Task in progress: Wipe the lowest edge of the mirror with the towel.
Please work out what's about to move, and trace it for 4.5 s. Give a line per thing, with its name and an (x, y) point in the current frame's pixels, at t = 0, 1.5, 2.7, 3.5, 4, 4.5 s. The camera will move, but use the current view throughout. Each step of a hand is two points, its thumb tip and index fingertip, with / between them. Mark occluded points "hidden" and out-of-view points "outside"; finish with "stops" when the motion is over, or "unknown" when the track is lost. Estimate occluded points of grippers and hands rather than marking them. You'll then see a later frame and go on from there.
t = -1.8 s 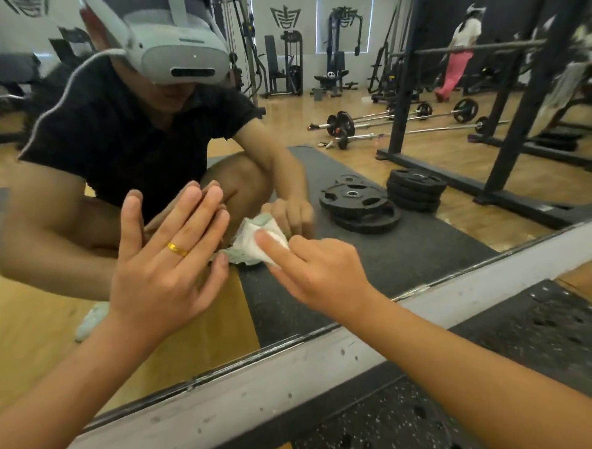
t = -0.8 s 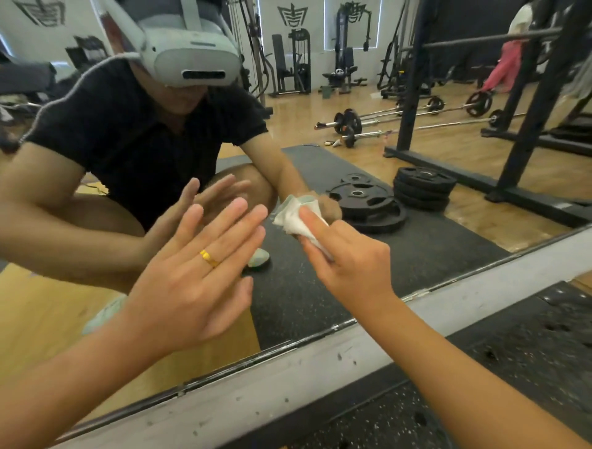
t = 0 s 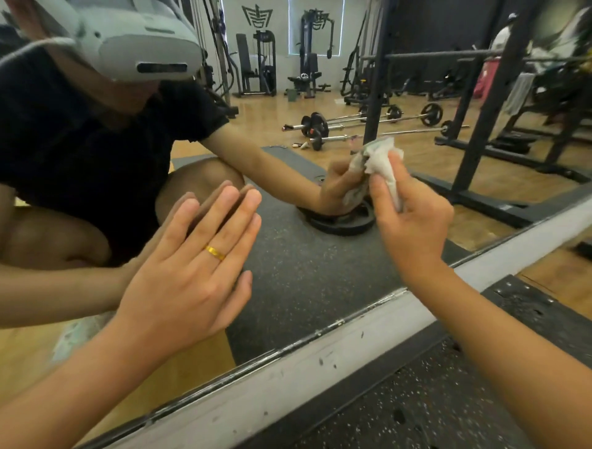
small white towel: (384, 167) (431, 167) (446, 104) (459, 162) (480, 174) (497, 159)
left hand: (240, 258)/(245, 201) (370, 222)/(388, 186) (299, 216)/(309, 183) (404, 198)/(417, 164) (453, 193)/(462, 159) (448, 194)/(460, 156)
right hand: (378, 182)/(392, 154) (437, 180)/(448, 161) (441, 109)/(449, 90) (461, 173)/(472, 153) (480, 181)/(486, 169) (501, 161)/(505, 150)

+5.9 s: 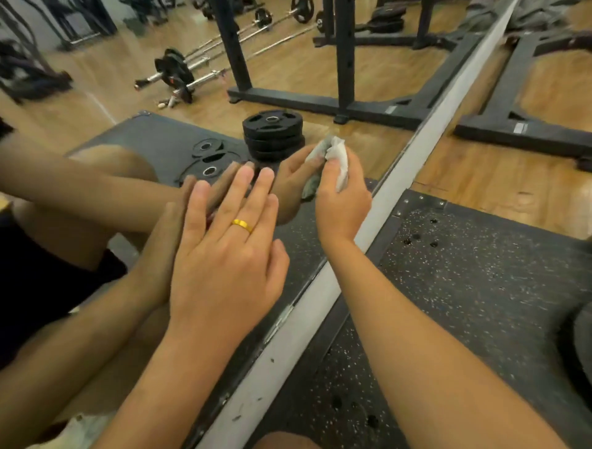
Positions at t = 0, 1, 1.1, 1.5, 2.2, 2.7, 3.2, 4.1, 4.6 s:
small white towel: (339, 161) (367, 158) (370, 152) (380, 121) (384, 127) (392, 121) (393, 116) (404, 104) (405, 109)
left hand: (267, 233)/(259, 191) (340, 146)/(341, 101) (340, 144)/(342, 101) (339, 151)/(343, 103) (337, 148)/(340, 103) (339, 147)/(342, 103) (379, 121)/(380, 85) stops
right hand: (337, 161)/(342, 145) (369, 156)/(370, 150) (371, 151)/(373, 145) (384, 119)/(385, 110) (388, 124)/(390, 116) (395, 117)/(392, 112) (398, 111)/(395, 108) (406, 102)/(407, 96) (410, 106)/(407, 104)

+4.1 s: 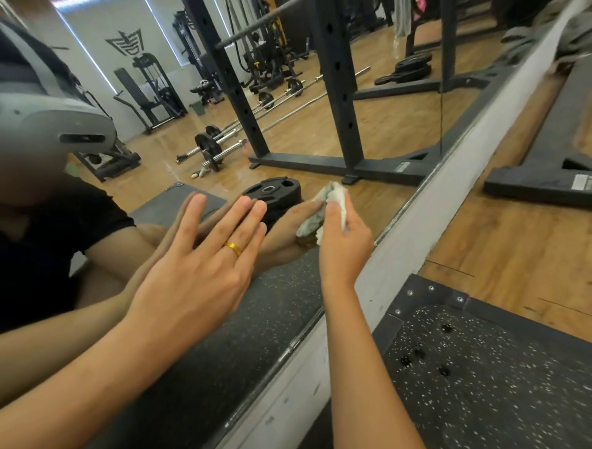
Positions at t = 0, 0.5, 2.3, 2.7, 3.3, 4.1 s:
small white towel: (338, 204) (345, 206) (427, 129) (433, 151) (430, 155) (393, 200)
left hand: (245, 260)/(254, 210) (248, 259)/(256, 210) (422, 144)/(403, 141) unknown
right hand: (335, 202)/(344, 191) (347, 205)/(350, 198) (430, 130)/(431, 124) (433, 154)/(433, 154) (431, 158)/(429, 157) (398, 205)/(398, 197)

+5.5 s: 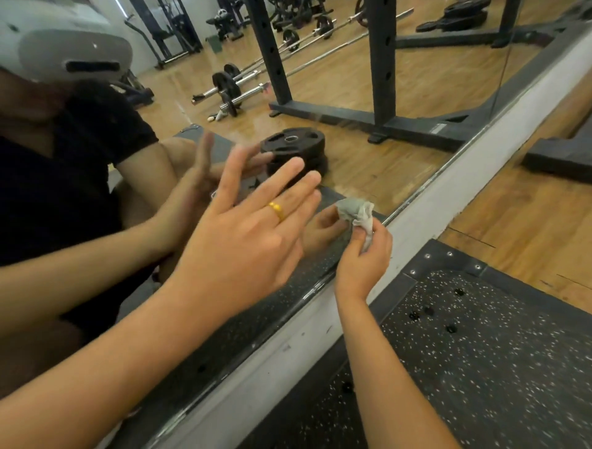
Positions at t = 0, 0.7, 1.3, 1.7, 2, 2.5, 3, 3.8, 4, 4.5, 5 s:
small white towel: (364, 220) (311, 269) (286, 291) (291, 291) (281, 303) (282, 298) (237, 334) (150, 401) (134, 409) outside outside
left hand: (300, 220)/(313, 182) (124, 335)/(135, 282) (119, 352)/(133, 283) (128, 347)/(142, 287) (111, 377)/(134, 334) outside outside outside/(11, 414) outside/(13, 416) outside outside
right hand: (360, 227)/(364, 217) (309, 278)/(314, 266) (284, 302)/(280, 296) (286, 301)/(292, 287) (279, 312)/(284, 296) (276, 309)/(287, 287) (234, 346)/(243, 325) (145, 416)/(158, 386) (127, 427)/(143, 396) outside outside

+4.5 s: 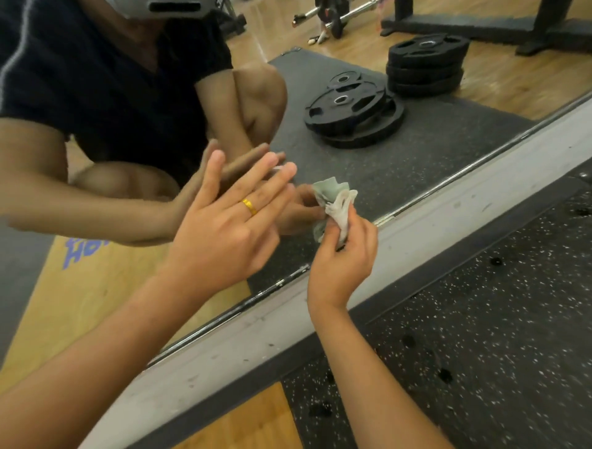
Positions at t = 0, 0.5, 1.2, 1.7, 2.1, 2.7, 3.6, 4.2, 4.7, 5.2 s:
small white towel: (339, 210) (338, 217) (264, 258) (249, 280) (173, 328) (172, 331) (136, 342) (68, 384) (82, 386) (35, 402)
left hand: (266, 211)/(283, 174) (200, 232)/(210, 193) (183, 237)/(194, 201) (78, 296)/(70, 264) (78, 300)/(77, 264) (128, 365)/(126, 347) (150, 343)/(132, 343) (80, 373)/(52, 384) (83, 385)/(54, 387) (31, 408)/(7, 407)
right hand: (333, 221)/(347, 200) (330, 226)/(341, 211) (263, 270)/(266, 250) (245, 287)/(254, 272) (178, 341)/(179, 324) (187, 364)/(180, 321) (183, 330)/(178, 331) (177, 305)/(134, 305) (176, 305)/(131, 308) (52, 386)/(32, 382)

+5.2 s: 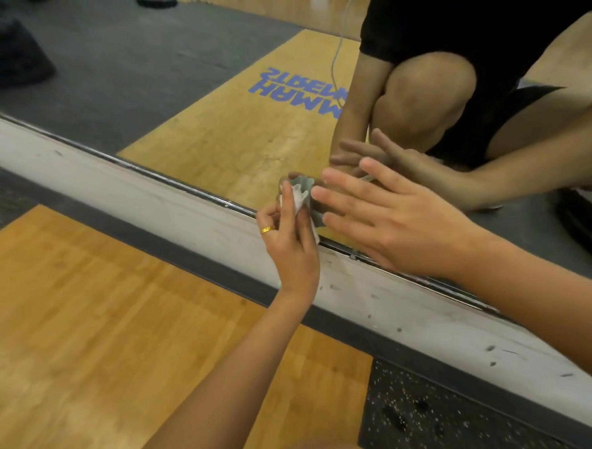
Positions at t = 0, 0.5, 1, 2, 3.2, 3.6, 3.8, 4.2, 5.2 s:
small white towel: (300, 204) (285, 213) (248, 204) (177, 181) (51, 116) (9, 110) (18, 113) (105, 150) (426, 328)
left hand: (299, 206)/(279, 185) (275, 202)/(252, 184) (236, 191)/(223, 180) (157, 168)/(152, 156) (27, 108)/(18, 99) outside/(2, 97) outside (85, 139)/(79, 130) (425, 301)/(440, 284)
right hand: (356, 217)/(335, 194) (355, 216)/(328, 182) (353, 215)/(330, 186) (230, 193)/(220, 175) (233, 190)/(234, 176) (238, 189)/(237, 175) (173, 176)/(174, 162) (245, 190)/(234, 172) (453, 271)/(429, 248)

